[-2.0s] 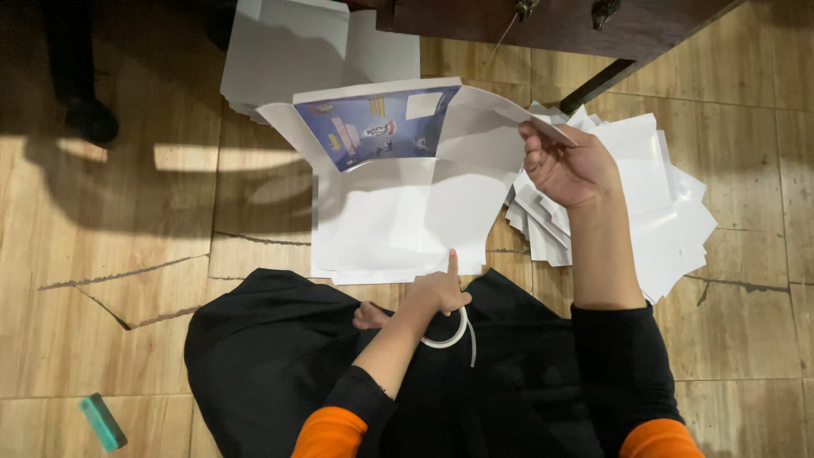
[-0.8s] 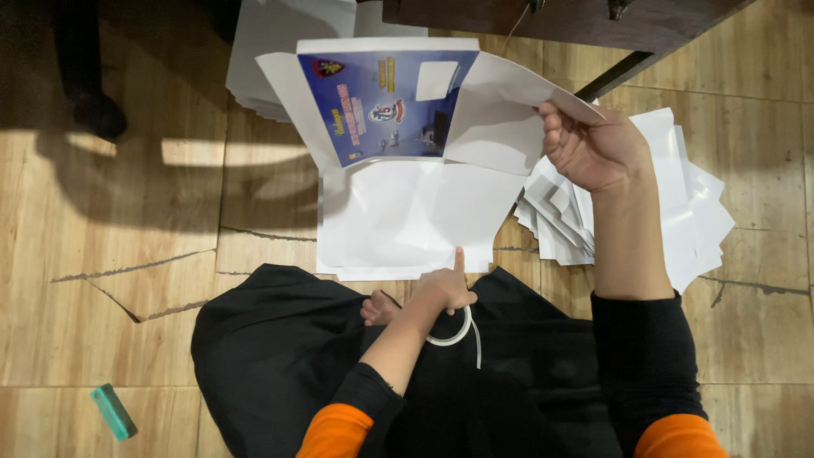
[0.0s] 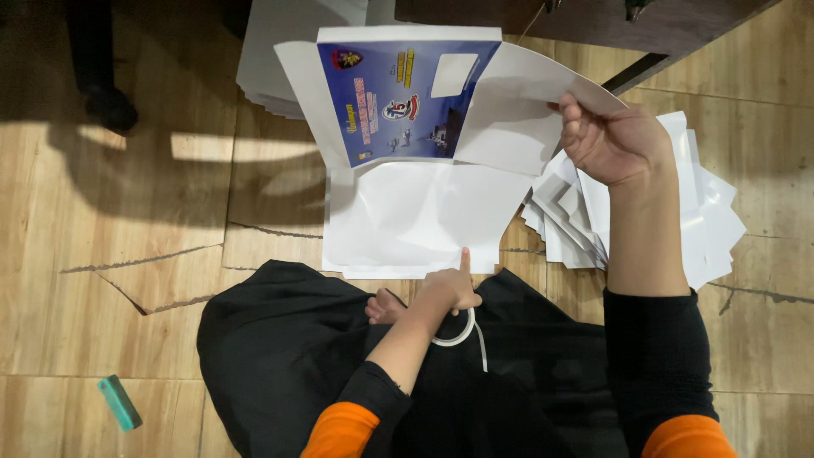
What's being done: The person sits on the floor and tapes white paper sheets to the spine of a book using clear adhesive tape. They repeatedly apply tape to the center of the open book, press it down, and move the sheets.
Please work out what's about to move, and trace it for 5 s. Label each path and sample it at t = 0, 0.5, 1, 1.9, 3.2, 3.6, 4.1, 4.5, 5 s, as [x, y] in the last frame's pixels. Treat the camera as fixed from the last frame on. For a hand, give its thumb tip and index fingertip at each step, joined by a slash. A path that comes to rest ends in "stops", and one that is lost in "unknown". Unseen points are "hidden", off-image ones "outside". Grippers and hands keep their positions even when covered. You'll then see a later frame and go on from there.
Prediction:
white tape roll: [453, 324] [448, 332] [338, 217] [335, 223] hidden [295, 215] [300, 213] [303, 216] [337, 221]
white cover sheet with blue print: [430, 102] [526, 124] [541, 199] [461, 272] [649, 218] [663, 223] stops
stack of white cover sheets: [412, 221] [412, 221] [412, 221] [412, 221] [412, 221] [412, 221] [412, 220] [451, 224] [453, 253]
white cover sheet: hidden hidden hidden hidden [407, 213] [407, 213] [403, 214] [426, 193] [431, 211]
left hand: [472, 300]/[465, 248] [472, 299]/[465, 251] [353, 211]/[343, 175] [520, 270]/[530, 244] [358, 212]/[323, 183] [322, 217]/[309, 225] [330, 226]/[313, 222] [338, 213]/[326, 206] [367, 229]/[348, 214]
right hand: [579, 98]/[567, 97] [795, 3]/outside [598, 253]/[599, 227] [555, 278]/[579, 236] [726, 267]/[775, 281] [443, 248]/[484, 213] [459, 224]/[489, 214] [497, 224]/[509, 205] [486, 228]/[498, 213]

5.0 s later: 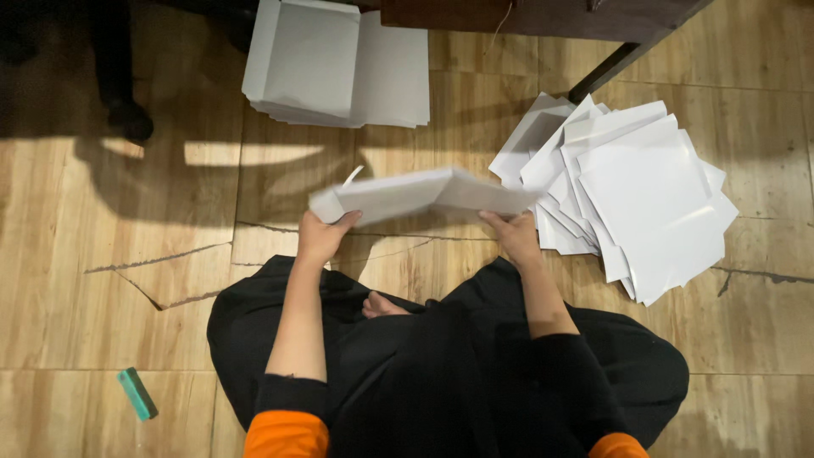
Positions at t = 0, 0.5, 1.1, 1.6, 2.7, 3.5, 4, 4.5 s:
white tape roll: [333, 204] [303, 191] [314, 222] [316, 227] [309, 189] [309, 187] [286, 158] [420, 185]
stack of white cover sheets: [422, 196] [403, 183] [405, 189] [404, 204] stops
white cover sheet: [422, 196] [405, 190] [405, 194] [404, 208] stops
left hand: [363, 215]/[346, 203] [334, 192]/[315, 191] [353, 243]/[328, 233] [345, 253]/[318, 234] [335, 195]/[317, 199] [331, 197]/[319, 203] [299, 160]/[302, 191] [417, 203]/[422, 236]
right hand: [476, 211]/[488, 198] [462, 197]/[488, 171] [477, 246]/[476, 225] [466, 270]/[478, 242] [471, 189]/[487, 179] [477, 183]/[474, 162] [480, 181]/[486, 153] [459, 204]/[450, 211]

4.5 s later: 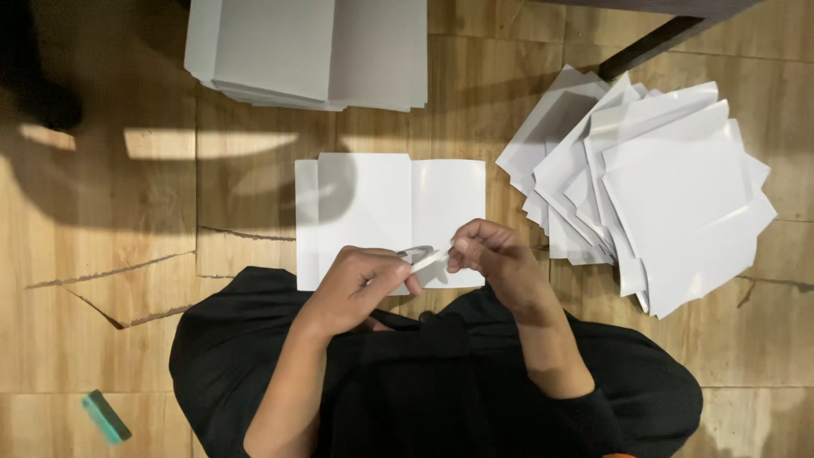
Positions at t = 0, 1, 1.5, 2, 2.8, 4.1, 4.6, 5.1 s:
white tape roll: [410, 260] [397, 161] [394, 164] [393, 188] [390, 242] [414, 283] [418, 287] [403, 282]
left hand: [408, 263]/[413, 297] [408, 165]/[404, 166] [405, 165]/[402, 168] [405, 167]/[403, 166] [397, 231]/[404, 218] [430, 281]/[432, 274] [434, 284]/[432, 284] [411, 284]/[409, 283]
right hand: [460, 238]/[449, 243] [485, 166]/[481, 173] [484, 173]/[485, 177] [423, 166]/[430, 166] [431, 219]/[433, 198] [472, 275]/[471, 269] [483, 271]/[481, 272] [480, 273]/[485, 269]

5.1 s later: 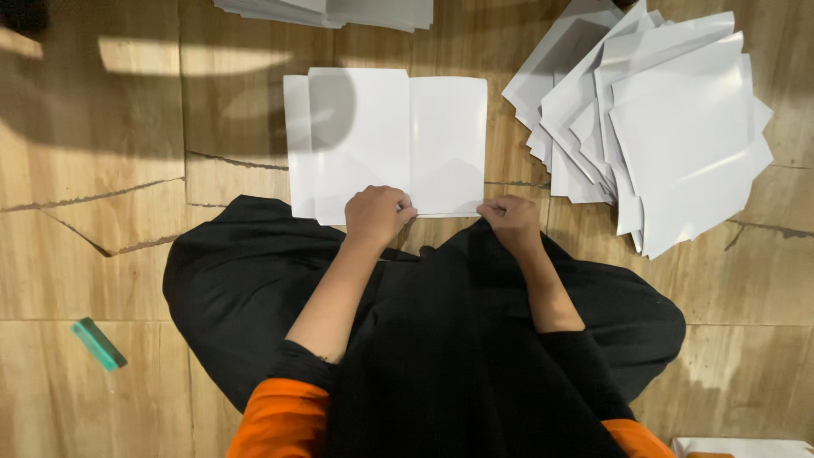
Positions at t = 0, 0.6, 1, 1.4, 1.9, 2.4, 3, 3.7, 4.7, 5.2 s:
white tape roll: [402, 209] [394, 218] [388, 226] [382, 233] [357, 194] [373, 191] [396, 324] [404, 236] [374, 189] [394, 179]
white cover sheet: [385, 146] [385, 146] [385, 146] [385, 146] [385, 146] [390, 145] [402, 122] [670, 38] [653, 140] [653, 140]
left hand: [411, 210]/[408, 211] [407, 211]/[406, 215] [409, 209]/[398, 199] [420, 248]/[422, 244] [371, 189]/[379, 178] [383, 183]/[392, 176] [440, 296]/[461, 266] [422, 190]/[399, 149] [380, 167]/[379, 124] [397, 155]/[401, 117]
right hand: [478, 209]/[484, 206] [476, 206]/[502, 212] [421, 205]/[424, 201] [418, 204]/[421, 202] [440, 193]/[492, 157] [463, 180]/[485, 172] [490, 177]/[502, 152] [727, 181]/[768, 140] [449, 175]/[441, 157] [460, 181]/[454, 187]

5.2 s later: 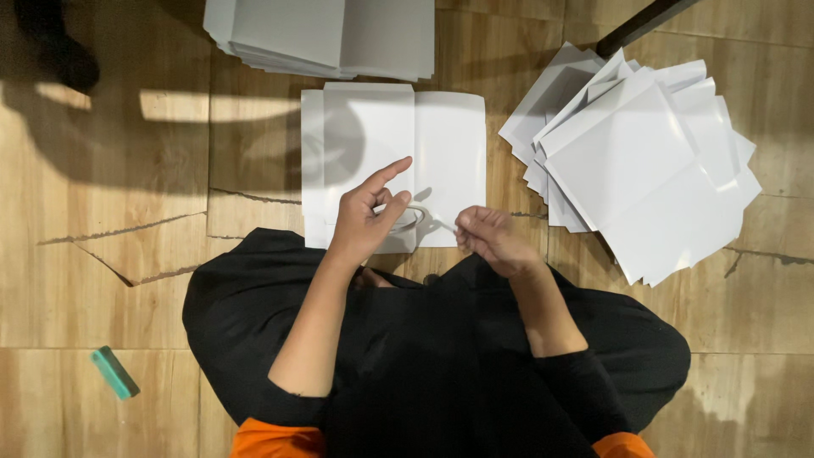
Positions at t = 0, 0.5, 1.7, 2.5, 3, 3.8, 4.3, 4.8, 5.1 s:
white tape roll: [401, 216] [397, 217] [393, 214] [404, 236] [414, 254] [410, 188] [416, 139] [412, 116] [412, 122]
left hand: [404, 195]/[406, 162] [404, 196]/[408, 164] [402, 216]/[401, 217] [399, 216]/[395, 213] [458, 268]/[453, 268] [431, 176]/[436, 158] [432, 131]/[430, 126] [434, 109]/[432, 109] [435, 109]/[430, 105]
right hand: [461, 217]/[456, 223] [453, 222]/[448, 226] [482, 218]/[486, 218] [423, 217]/[424, 215] [422, 212]/[423, 202] [489, 190]/[470, 192] [493, 143]/[491, 151] [500, 111]/[475, 127] [488, 149]/[465, 162]

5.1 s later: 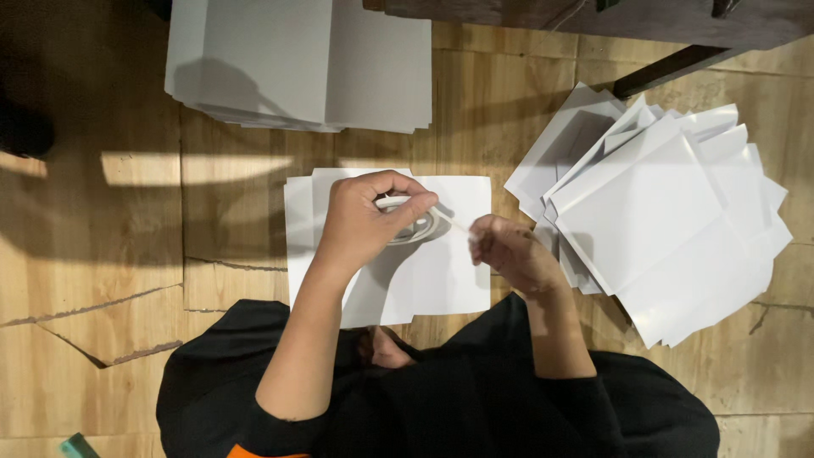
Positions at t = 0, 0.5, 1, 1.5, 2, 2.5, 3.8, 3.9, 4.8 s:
white tape roll: [407, 218] [404, 213] [408, 176] [403, 177] [385, 187] [397, 280] [407, 340] [408, 338] [406, 328]
left hand: [434, 203]/[428, 197] [429, 200]/[424, 195] [410, 182]/[410, 186] [407, 185]/[409, 188] [397, 186]/[387, 173] [431, 292]/[431, 288] [416, 315]/[422, 304] [421, 316]/[427, 306] [417, 321]/[415, 323]
right hand: [494, 221]/[468, 231] [494, 205]/[489, 214] [492, 184]/[487, 184] [490, 180]/[502, 180] [421, 187]/[421, 186] [441, 190]/[449, 183] [529, 286]/[499, 285] [493, 287]/[470, 290] [488, 303]/[492, 302]

